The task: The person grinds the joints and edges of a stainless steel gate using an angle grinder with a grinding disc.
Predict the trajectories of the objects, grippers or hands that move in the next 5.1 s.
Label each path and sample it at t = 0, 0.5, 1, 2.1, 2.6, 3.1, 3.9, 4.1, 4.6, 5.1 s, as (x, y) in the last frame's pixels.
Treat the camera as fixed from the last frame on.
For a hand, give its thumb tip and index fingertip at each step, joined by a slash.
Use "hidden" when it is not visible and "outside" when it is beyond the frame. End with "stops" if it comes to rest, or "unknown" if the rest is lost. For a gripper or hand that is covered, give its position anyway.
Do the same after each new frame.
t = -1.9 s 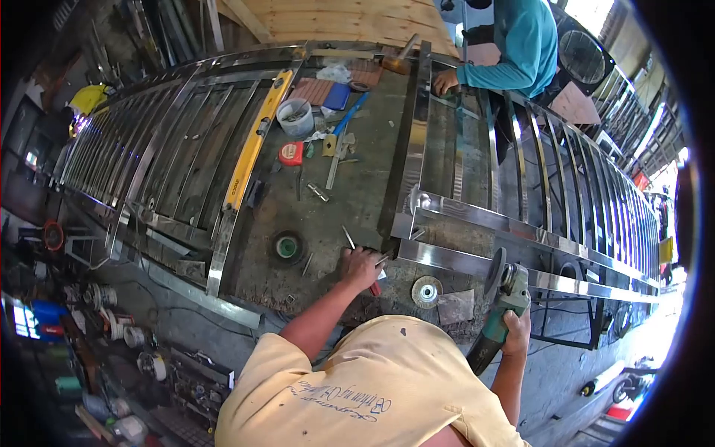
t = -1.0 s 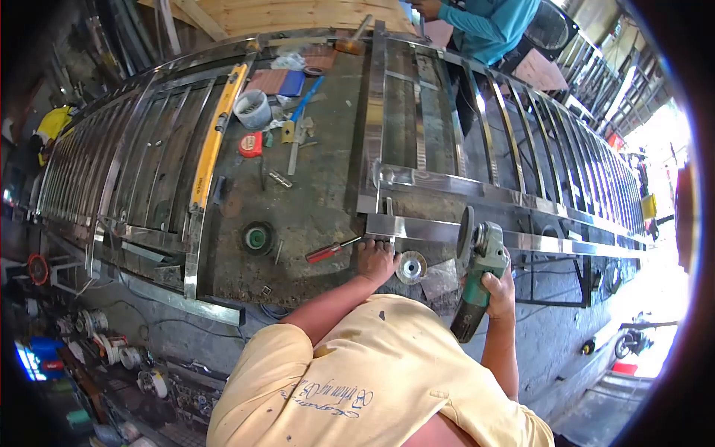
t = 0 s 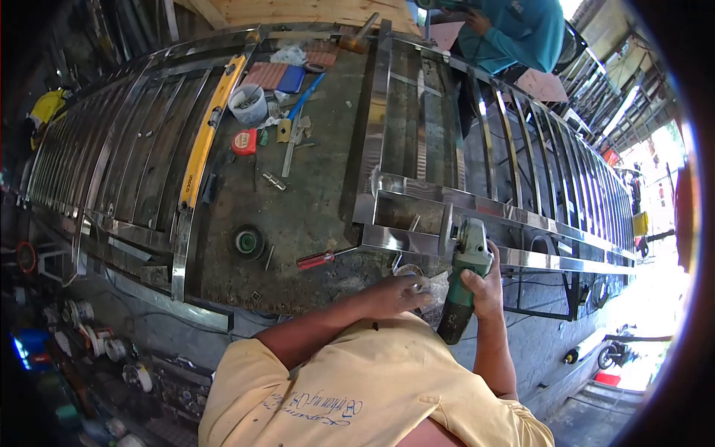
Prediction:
green angle grinder: (468, 272) (417, 211) (401, 190) (400, 179) (401, 177) (403, 177) (397, 189) (398, 176) stops
left hand: (428, 299)/(422, 291) (431, 224)/(443, 229) (420, 202)/(430, 203) (421, 191)/(437, 196) (423, 185)/(439, 189) (426, 186)/(443, 193) (420, 194)/(434, 199) (421, 183)/(437, 188) (422, 190)/(433, 195) (419, 190)/(434, 194)
right hand: (465, 273)/(480, 241) (406, 225)/(427, 186) (396, 204)/(406, 166) (400, 195)/(404, 156) (400, 190)/(405, 155) (402, 190)/(409, 154) (400, 201)/(400, 164) (400, 190)/(404, 154) (400, 197)/(398, 155) (396, 191)/(398, 156)

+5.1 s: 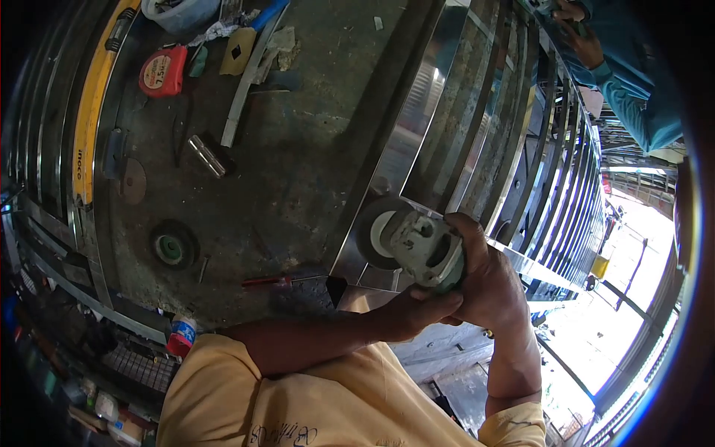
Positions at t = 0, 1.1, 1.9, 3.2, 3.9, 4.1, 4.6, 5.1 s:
green angle grinder: (426, 253) (435, 245) (420, 274) (430, 269) (434, 263) (441, 249) stops
left hand: (454, 298)/(467, 295) (462, 287)/(474, 287) (451, 321)/(460, 304) (457, 309)/(466, 301) (463, 304)/(471, 296) (468, 293)/(477, 286) stops
right hand: (422, 298)/(451, 219) (430, 289)/(463, 214) (425, 321)/(449, 248) (424, 314)/(457, 243) (429, 309)/(462, 234) (434, 294)/(468, 222) stops

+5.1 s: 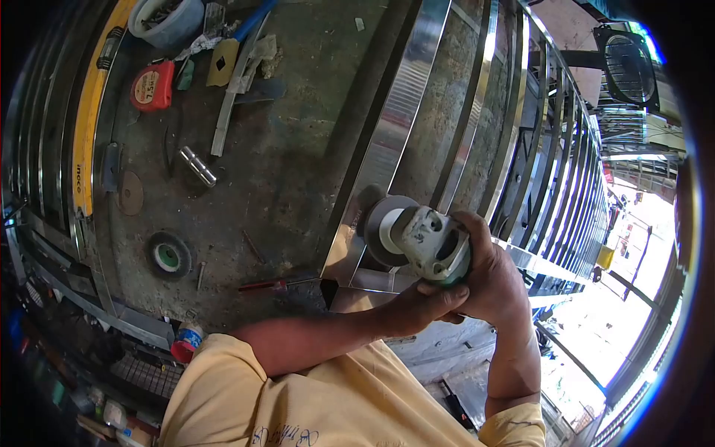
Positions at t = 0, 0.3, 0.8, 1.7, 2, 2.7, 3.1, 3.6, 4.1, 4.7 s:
green angle grinder: (432, 247) (429, 270) (430, 265) (435, 253) (432, 267) (436, 254) (436, 270) (433, 265) (423, 270) (421, 267)
left hand: (462, 293)/(473, 285) (459, 306)/(470, 299) (460, 306)/(470, 300) (465, 295)/(475, 294) (463, 307)/(471, 304) (467, 295)/(477, 299) (462, 309)/(475, 309) (462, 305)/(471, 302) (450, 314)/(460, 292) (449, 313)/(460, 287)
right hand: (427, 294)/(459, 220) (428, 317)/(455, 243) (430, 311)/(455, 240) (432, 293)/(461, 225) (432, 310)/(460, 242) (431, 296)/(463, 225) (431, 313)/(462, 245) (430, 307)/(459, 240) (424, 312)/(453, 244) (420, 310)/(450, 239)

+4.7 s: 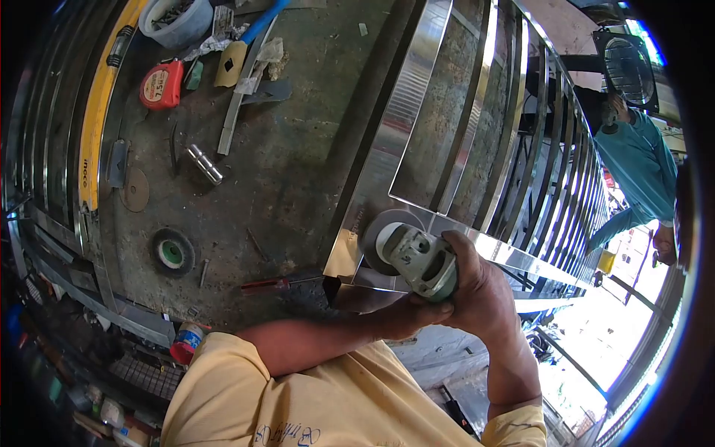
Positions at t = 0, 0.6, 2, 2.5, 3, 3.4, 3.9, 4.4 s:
green angle grinder: (422, 264) (422, 261) (422, 264) (430, 254) (429, 262) (428, 263) (431, 280) (428, 272)
left hand: (449, 310)/(460, 285) (450, 312)/(464, 294) (456, 303)/(469, 300) (465, 291)/(476, 296) (461, 305)/(468, 302) (461, 299)/(470, 302) (461, 319)/(468, 321) (458, 310)/(465, 311)
right hand: (421, 306)/(450, 235) (422, 304)/(447, 234) (422, 307)/(444, 233) (429, 297)/(452, 224) (428, 306)/(454, 235) (427, 302)/(454, 235) (427, 321)/(460, 259) (424, 311)/(454, 248)

